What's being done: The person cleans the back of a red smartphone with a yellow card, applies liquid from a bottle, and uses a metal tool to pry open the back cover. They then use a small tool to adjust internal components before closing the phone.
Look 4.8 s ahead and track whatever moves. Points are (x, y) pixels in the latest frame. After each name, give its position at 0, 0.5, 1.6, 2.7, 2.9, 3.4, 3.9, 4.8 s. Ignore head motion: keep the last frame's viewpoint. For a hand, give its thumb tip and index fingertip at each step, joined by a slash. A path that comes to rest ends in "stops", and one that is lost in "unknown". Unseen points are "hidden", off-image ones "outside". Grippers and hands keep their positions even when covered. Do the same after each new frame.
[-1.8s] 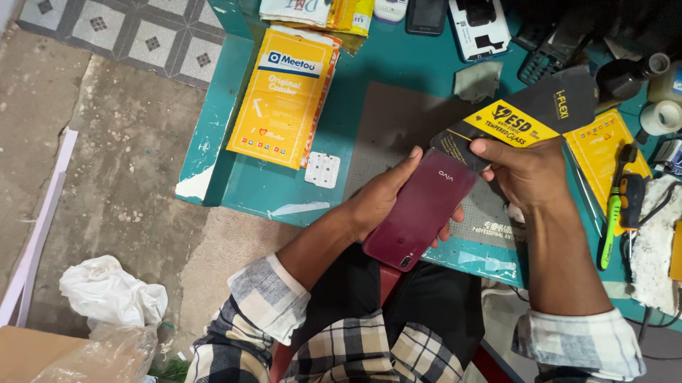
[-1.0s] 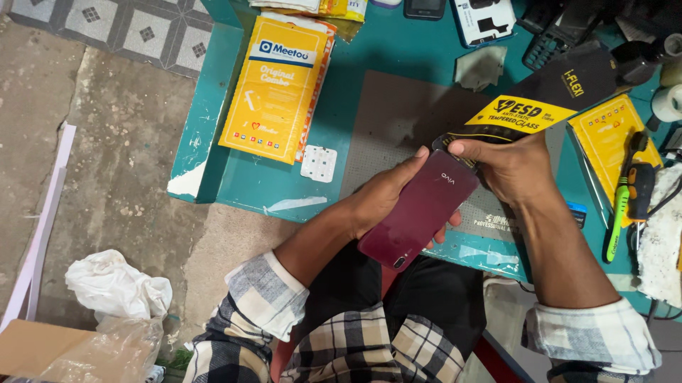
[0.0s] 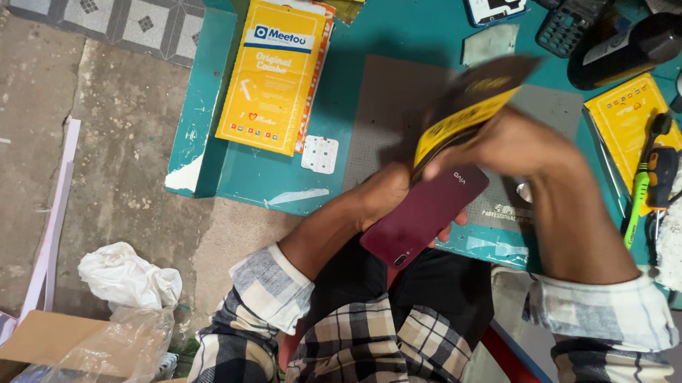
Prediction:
red Vivo smartphone: (424, 215) (419, 216) (425, 148) (398, 129) (399, 131) (394, 143) (395, 161) (397, 173)
black and yellow tempered-glass card: (469, 115) (421, 155) (342, 281) (433, 266) (434, 268) (442, 256) (443, 262) (455, 257)
left hand: (442, 174)/(462, 185) (434, 166)/(466, 174) (385, 127)/(437, 138) (318, 101)/(397, 77) (317, 111)/(399, 81) (310, 140)/(379, 93) (309, 159)/(372, 108) (315, 173)/(370, 117)
right hand: (429, 177)/(430, 152) (410, 200)/(392, 163) (374, 257)/(340, 239) (438, 223)/(429, 221) (440, 226)/(433, 217) (461, 218)/(455, 210) (461, 221)/(450, 216) (473, 212)/(468, 206)

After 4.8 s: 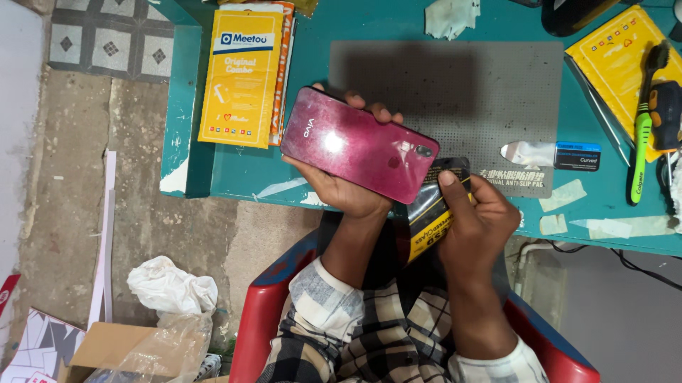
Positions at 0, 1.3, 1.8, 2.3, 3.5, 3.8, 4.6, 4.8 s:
red Vivo smartphone: (360, 146) (348, 133) stops
dark brown bottle: (575, 13) (575, 13) (560, 31) (505, 112) (497, 108) stops
left hand: (282, 156)/(323, 95) (281, 135)/(323, 93) (287, 130)/(326, 89) stops
right hand: (446, 175)/(442, 171) (580, 48)/outside (529, 63)/(577, 2) (497, 145)/(467, 109) (466, 130)/(444, 120) stops

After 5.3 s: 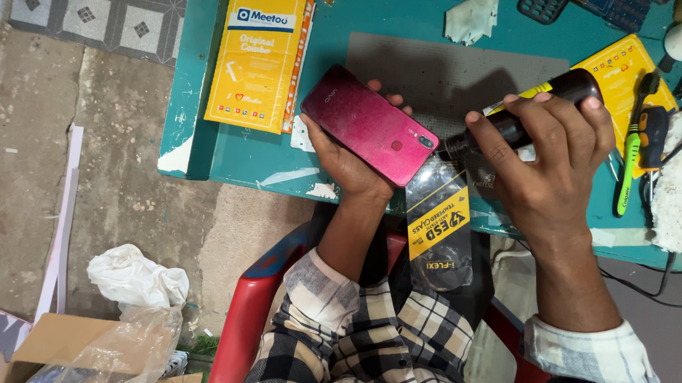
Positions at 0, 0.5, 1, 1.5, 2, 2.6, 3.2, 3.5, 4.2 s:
red Vivo smartphone: (369, 126) (369, 127) (369, 126) (370, 126) (369, 132) (358, 131) (351, 125) (349, 127) (358, 121)
black and yellow tempered-glass card: (439, 221) (438, 223) (437, 222) (438, 222) (435, 226) (417, 230) (407, 227) (409, 223) (420, 223)
dark brown bottle: (522, 114) (521, 116) (520, 113) (520, 113) (522, 124) (584, 74) outside outside (612, 17)
left hand: (301, 118)/(349, 79) (301, 118)/(350, 78) (302, 118)/(349, 78) (300, 117)/(350, 78) (303, 120)/(348, 79) (292, 116)/(342, 74) (283, 103)/(335, 60) (280, 110)/(334, 69) (283, 113)/(337, 68)
right hand: (488, 135)/(472, 120) (503, 133)/(482, 119) (490, 129)/(473, 119) (491, 132)/(472, 120) (507, 155)/(479, 121) (537, 100)/(579, 52) (587, 19)/outside (612, 2)/outside (427, 170)/(421, 171)

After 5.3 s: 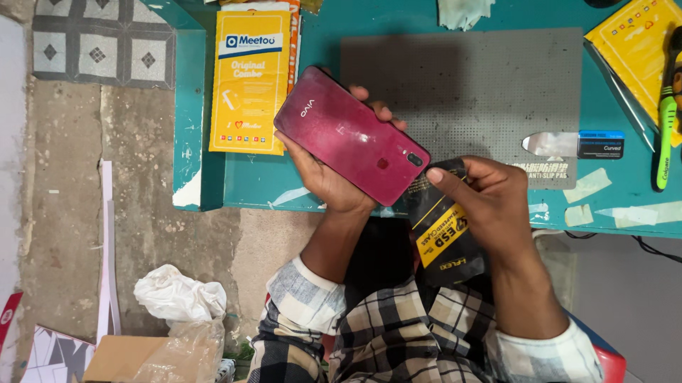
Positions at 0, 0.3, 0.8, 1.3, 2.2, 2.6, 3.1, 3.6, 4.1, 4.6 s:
red Vivo smartphone: (353, 136) (354, 139) (357, 143) (359, 140) (411, 171) (408, 158) (398, 154) stops
black and yellow tempered-glass card: (443, 226) (444, 229) (457, 219) (492, 238) (507, 179) (511, 171) (505, 185) (504, 192) (499, 204) (500, 209)
left hand: (276, 134)/(327, 85) (275, 137)/(326, 83) (282, 137)/(338, 87) (281, 133)/(339, 83) (352, 132)/(441, 133) (354, 111)/(424, 119) (346, 105)/(419, 111) (352, 104)/(426, 112) (350, 104)/(422, 108) (346, 103)/(419, 108)
right hand: (434, 175)/(432, 177) (437, 175)/(433, 176) (451, 161)/(450, 162) (481, 194)/(484, 183) (462, 151)/(469, 134) (464, 152)/(476, 136) (451, 180)/(475, 164) (455, 188)/(473, 175) (452, 199)/(460, 193) (451, 200)/(479, 196)

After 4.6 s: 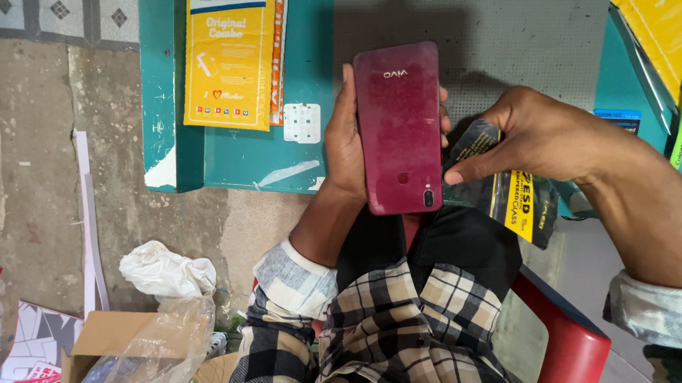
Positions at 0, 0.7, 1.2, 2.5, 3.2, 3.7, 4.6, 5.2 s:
red Vivo smartphone: (400, 129) (379, 111) (373, 106) stops
black and yellow tempered-glass card: (505, 191) (529, 140) (515, 124) (481, 104) (479, 100) stops
left hand: (339, 70)/(422, 78) (319, 61)/(393, 52) (304, 59)/(382, 49) (310, 66)/(387, 54) stops
right hand: (452, 182)/(483, 178) outside outside (554, 158)/(518, 123) (549, 145)/(513, 120) (549, 146)/(507, 120) (556, 140)/(503, 108) (558, 143)/(508, 112)

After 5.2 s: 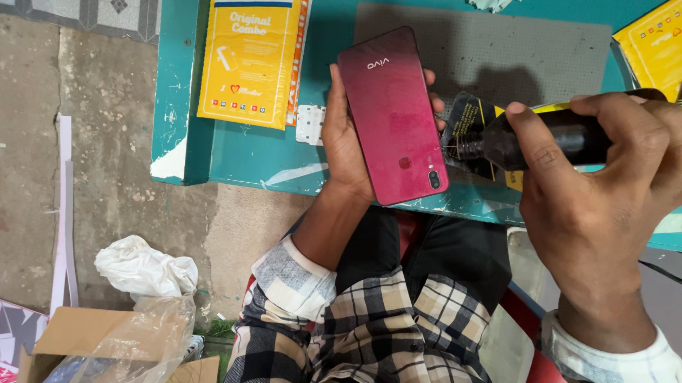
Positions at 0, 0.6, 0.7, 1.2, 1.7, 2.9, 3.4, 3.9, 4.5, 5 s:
red Vivo smartphone: (393, 116) (393, 116) (393, 114) (393, 115) (392, 115) (392, 114) (389, 118) (402, 123) (403, 117) (409, 134)
black and yellow tempered-glass card: (490, 120) (492, 120) (492, 120) (495, 121) (496, 120) (499, 119) (531, 151) (532, 169) (512, 184) (526, 169)
dark brown bottle: (559, 134) (561, 138) (562, 139) (561, 144) (560, 147) (560, 147) (679, 3) outside hidden hidden
left hand: (329, 70)/(409, 70) (327, 70)/(410, 70) (326, 68)/(411, 71) (328, 69)/(408, 66) (328, 69)/(406, 65) (328, 69)/(408, 67) (329, 70)/(401, 57) (345, 66)/(424, 65) (343, 69)/(424, 75) (353, 76)/(439, 76)
right hand: (566, 165)/(524, 132) (562, 161)/(518, 133) (563, 163)/(521, 135) (556, 149)/(516, 135) (553, 154)/(517, 139) (555, 162)/(520, 134) (618, 30)/(675, 1) (582, 106)/(599, 77) (517, 129)/(513, 131) (510, 131)/(542, 90)

